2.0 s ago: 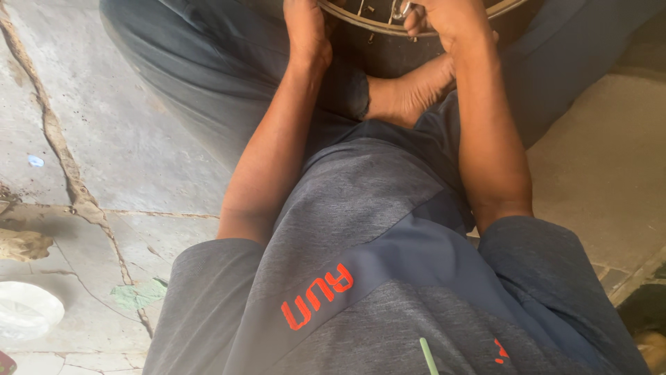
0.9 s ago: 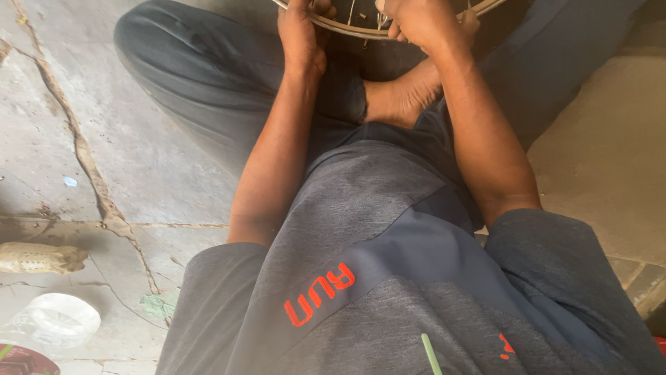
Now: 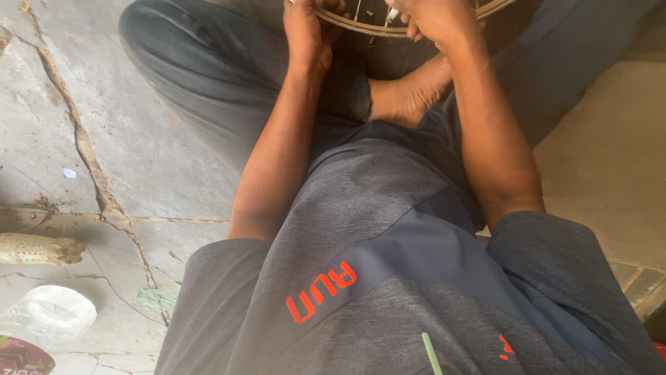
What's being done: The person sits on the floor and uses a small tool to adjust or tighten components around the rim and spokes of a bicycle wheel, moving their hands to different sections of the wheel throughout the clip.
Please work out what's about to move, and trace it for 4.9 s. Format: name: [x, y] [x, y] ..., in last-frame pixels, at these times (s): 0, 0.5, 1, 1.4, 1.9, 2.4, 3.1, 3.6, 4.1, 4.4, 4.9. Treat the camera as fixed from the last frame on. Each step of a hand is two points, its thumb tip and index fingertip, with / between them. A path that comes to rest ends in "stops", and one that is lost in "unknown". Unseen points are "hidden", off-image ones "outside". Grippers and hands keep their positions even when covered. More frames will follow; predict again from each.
spoked bicycle wheel with orange reflector: [383, 17] [379, 17] [379, 16] outside outside outside outside outside outside outside outside
small round metal spoke wrench: [392, 14] [386, 14] [384, 15] [382, 17] [379, 8] [380, 10] outside [325, 2] outside outside outside
right hand: outside/[397, 6] [387, 5]/[396, 19] [385, 1]/[384, 10] [376, 4]/outside [376, 3]/outside outside [349, 0]/outside [330, 21]/outside outside outside [352, 58]/[343, 28]

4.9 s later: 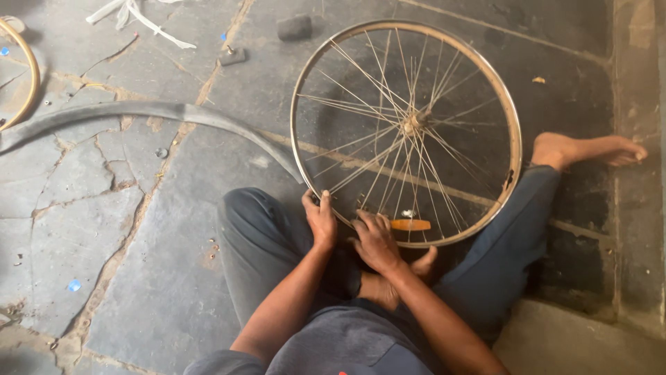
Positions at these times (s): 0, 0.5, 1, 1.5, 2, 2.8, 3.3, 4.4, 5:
spoked bicycle wheel with orange reflector: [410, 126] [412, 126] [410, 193] [396, 202] [425, 116] [421, 126] [418, 127] [415, 121] [421, 115]
small round metal spoke wrench: [409, 215] [409, 215] [409, 215] [409, 215] [409, 215] hidden hidden [450, 218] [413, 217]
left hand: [325, 194]/[315, 190] [324, 194]/[304, 185] [328, 191]/[321, 182] [324, 184]/[326, 182] [326, 188]/[326, 187] [324, 190]/[326, 189] [321, 192]/[323, 190] [323, 195]/[324, 197] [326, 195]/[326, 198]
right hand: [354, 239]/[354, 222] [377, 236]/[368, 227] [337, 262]/[341, 258] [359, 237]/[368, 218] [377, 234]/[394, 215] [377, 225]/[403, 206] [387, 238]/[391, 229] [457, 212]/[458, 203] [427, 208]/[413, 210]

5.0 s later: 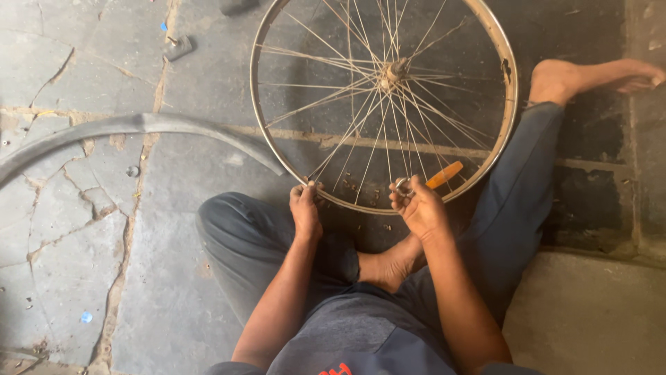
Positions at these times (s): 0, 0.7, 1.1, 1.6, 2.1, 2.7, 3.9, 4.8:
spoked bicycle wheel with orange reflector: [390, 76] [385, 81] [388, 82] [379, 79] [365, 85] [344, 97] [344, 97] [369, 84]
small round metal spoke wrench: [404, 187] [396, 191] [394, 194] [415, 179] [420, 168] [412, 166] [369, 188] [416, 179]
left hand: [310, 183]/[311, 185] [314, 184]/[316, 188] [321, 187]/[321, 191] [337, 196]/[337, 206] [352, 211]/[351, 205] [361, 232]/[358, 218] [369, 234]/[370, 224] [351, 196]/[362, 206]
right hand: [416, 176]/[402, 181] [400, 185]/[394, 179] [398, 187]/[395, 183] [418, 175]/[416, 167] [426, 173]/[422, 159] [415, 167]/[408, 162] [375, 184]/[367, 178] [419, 174]/[418, 167]

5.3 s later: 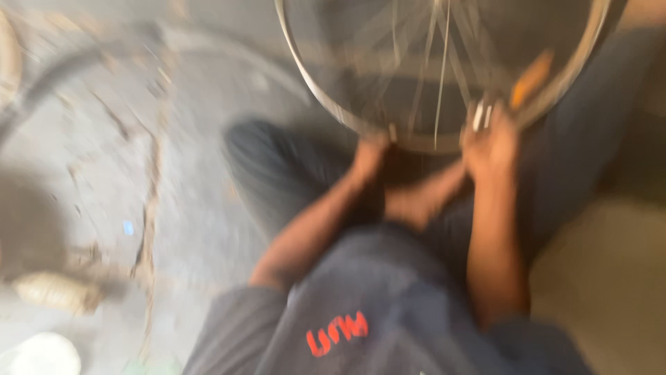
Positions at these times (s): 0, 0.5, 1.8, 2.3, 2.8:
spoked bicycle wheel with orange reflector: [442, 36] [423, 110] outside outside outside
small round metal spoke wrench: [481, 117] hidden [417, 119] [412, 119] [390, 106]
left hand: [390, 135]/[393, 132] [389, 114]/[393, 128] [373, 113]/[376, 123] [370, 109]/[376, 115] [382, 108]/[383, 110]
right hand: [508, 110]/[500, 97] [491, 117]/[482, 121] [411, 116]/[415, 119] [408, 109]/[411, 116] [385, 98]/[388, 111]

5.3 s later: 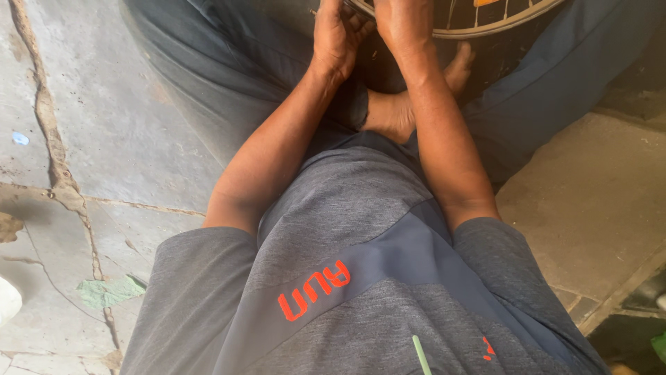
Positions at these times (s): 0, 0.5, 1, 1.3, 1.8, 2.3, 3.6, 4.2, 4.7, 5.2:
spoked bicycle wheel with orange reflector: [458, 15] outside outside outside outside outside outside outside outside outside

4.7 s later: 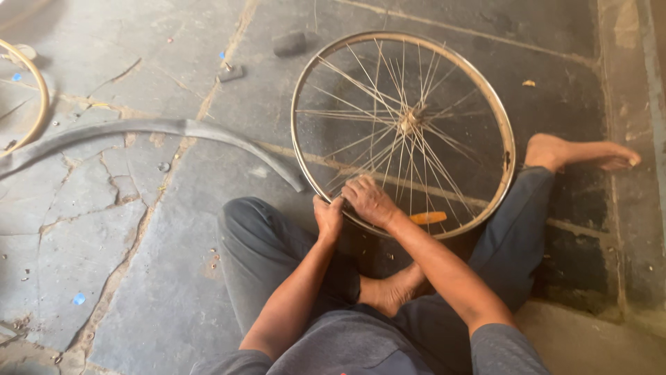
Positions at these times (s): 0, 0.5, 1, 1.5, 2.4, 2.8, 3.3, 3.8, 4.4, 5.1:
left hand: [340, 195]/[328, 193] [337, 197]/[329, 198] [345, 200]/[334, 199] [337, 196]/[340, 200] [341, 209]/[327, 197] [342, 213]/[332, 204] [345, 212]/[328, 198] [342, 213]/[312, 190] [346, 217]/[316, 192] [346, 220]/[319, 195]
right hand: [353, 195]/[346, 187] [355, 200]/[346, 194] [362, 211]/[360, 210] [356, 207]/[351, 202] [363, 197]/[359, 194] [357, 199]/[353, 195] [356, 197]/[352, 198] [357, 201]/[349, 199] [359, 205]/[348, 200] [354, 202]/[347, 198]

